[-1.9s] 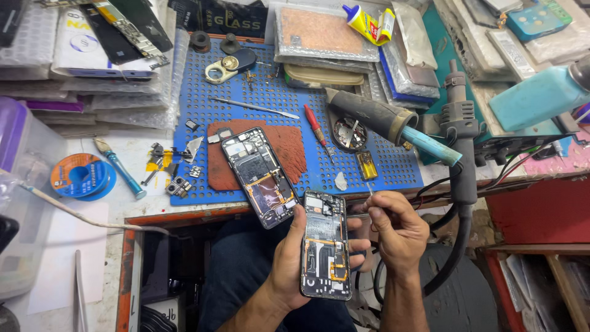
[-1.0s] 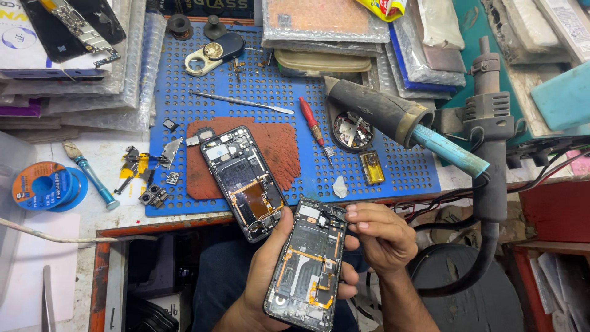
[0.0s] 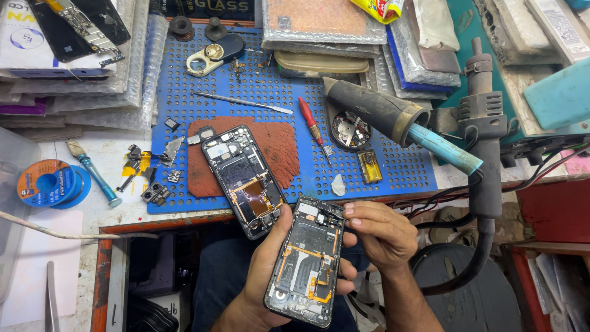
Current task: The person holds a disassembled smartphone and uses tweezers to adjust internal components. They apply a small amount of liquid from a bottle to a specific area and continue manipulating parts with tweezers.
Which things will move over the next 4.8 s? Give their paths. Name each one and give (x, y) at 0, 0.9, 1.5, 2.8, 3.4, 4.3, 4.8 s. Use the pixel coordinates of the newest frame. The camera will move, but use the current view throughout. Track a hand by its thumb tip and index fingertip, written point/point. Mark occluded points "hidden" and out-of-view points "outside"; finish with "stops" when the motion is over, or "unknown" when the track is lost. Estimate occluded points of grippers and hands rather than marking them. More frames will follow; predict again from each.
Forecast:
left hand: (280, 210)/(337, 222) (279, 210)/(339, 223) (279, 211)/(339, 224) (279, 210)/(342, 223) (280, 210)/(343, 224) (280, 210)/(344, 226) (284, 211)/(348, 231)

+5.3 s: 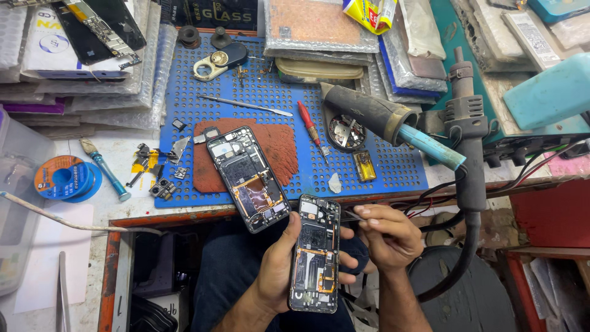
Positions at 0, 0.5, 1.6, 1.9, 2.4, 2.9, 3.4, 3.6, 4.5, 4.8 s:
disassembled smartphone frame: (315, 254) (317, 255) (315, 256) (324, 259) (327, 259) (327, 271) (285, 293) (268, 294) (126, 290) (179, 274)
small scalpel blade: (352, 214) (352, 220) (329, 207) (332, 212) (355, 220) (360, 211) (308, 177) stops
metal tweezers: (64, 295) (64, 295) (64, 295) (64, 295) (64, 295) (64, 295) (64, 295) (64, 295) (30, 291) (33, 322)
left hand: (289, 214)/(341, 226) (293, 218)/(344, 234) (293, 219)/(337, 233) (300, 219)/(345, 230) (302, 219)/(349, 240) (299, 229)/(350, 247) (235, 257)/(310, 251) (214, 259)/(294, 249) (78, 295)/(135, 239) (129, 255)/(185, 225)
right hand: (363, 220)/(372, 219) (372, 215)/(376, 211) (337, 210)/(343, 206) (339, 215)/(345, 213) (362, 210)/(369, 207) (366, 221)/(372, 216) (307, 194)/(306, 186) (295, 195)/(292, 187) outside/(27, 324) outside/(23, 323)

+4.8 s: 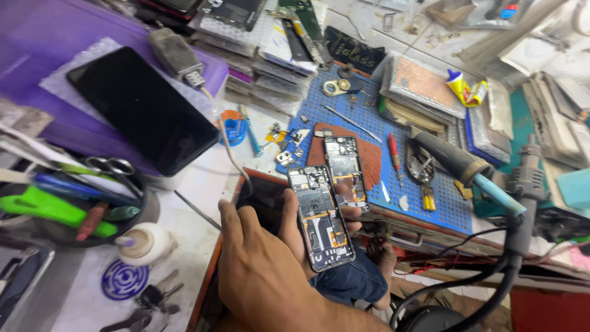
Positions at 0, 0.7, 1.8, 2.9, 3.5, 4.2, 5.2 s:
disassembled smartphone frame: (321, 219) (403, 270) (415, 264) (415, 264) (415, 265) (414, 263) (409, 265)
metal tweezers: (205, 216) (463, 262) (436, 264) (432, 266) (433, 266) (427, 265) (419, 264)
left hand: (293, 192)/(335, 186) (381, 227)/(430, 255) (393, 225)/(424, 244) (394, 226)/(422, 241) (393, 227)/(424, 244) (393, 227)/(424, 243) (397, 234)/(425, 245)
right hand: (232, 252)/(232, 206) (455, 256)/(467, 251) (447, 251)/(442, 242) (435, 257)/(438, 241) (437, 256)/(439, 236) (436, 264)/(431, 233) (425, 263)/(419, 237)

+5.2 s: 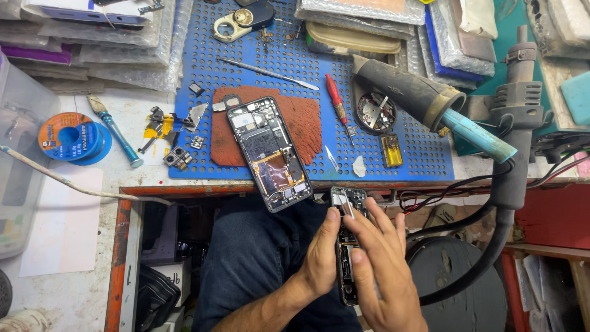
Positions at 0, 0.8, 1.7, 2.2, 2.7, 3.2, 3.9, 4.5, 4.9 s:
metal tweezers: (364, 235) (363, 238) (363, 240) (363, 241) (366, 241) (366, 241) (423, 228) (431, 226) (442, 226)
left hand: (329, 212)/(367, 213) (330, 214)/(368, 218) (331, 213)/(368, 217) (330, 213)/(365, 216) (330, 213)/(367, 217) (329, 213)/(366, 219) (323, 209)/(368, 226) stops
right hand: (357, 250)/(349, 216) (361, 251)/(351, 228) (357, 253)/(347, 229) (356, 250)/(347, 233) (360, 247)/(351, 235) (361, 248)/(352, 235) (411, 235)/(418, 214) (434, 232)/(424, 215) (451, 227)/(432, 220)

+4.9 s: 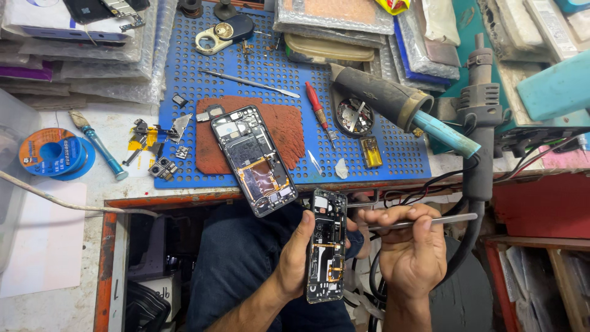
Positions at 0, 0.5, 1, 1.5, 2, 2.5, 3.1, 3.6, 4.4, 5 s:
disassembled smartphone frame: (326, 246) (329, 246) (329, 212) (255, 249) (244, 244) (245, 230) (246, 226) stops
metal tweezers: (419, 221) (378, 216) (423, 200) (349, 192) (386, 193) (375, 205) (372, 218) (369, 215) (374, 225) (370, 223)
left hand: (304, 211)/(348, 226) (302, 212)/(332, 213) (281, 248)/(296, 186) outside/(230, 197) (176, 310)/(219, 189) (160, 272)/(223, 180) (161, 256)/(230, 175) (166, 247)/(237, 175) (172, 249)/(232, 177) (174, 253)/(229, 180)
right hand: (428, 221)/(410, 216) (373, 230)/(358, 225) (410, 203)/(386, 205) (360, 207)/(338, 186) (377, 200)/(390, 174) (348, 213)/(356, 197) (339, 223)/(345, 209) (339, 222)/(344, 207) (341, 229)/(349, 216) (340, 227)/(347, 214)

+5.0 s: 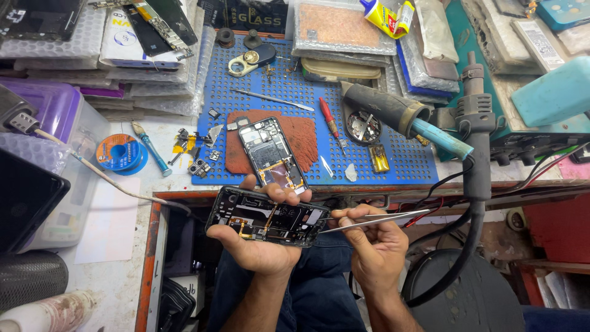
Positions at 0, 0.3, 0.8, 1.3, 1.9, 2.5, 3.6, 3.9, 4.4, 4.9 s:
disassembled smartphone frame: (267, 217) (269, 220) (268, 226) (266, 221) (265, 215) (273, 202) (274, 203) (274, 204) (277, 209) (279, 209)
left hand: (208, 234)/(252, 178) (209, 244)/(253, 184) (212, 259)/(249, 185) (207, 248)/(245, 182) (201, 231)/(244, 168) (211, 193)/(276, 152) (226, 198)/(284, 159) (228, 202)/(286, 162) (232, 211)/(293, 170) (236, 210)/(297, 172)

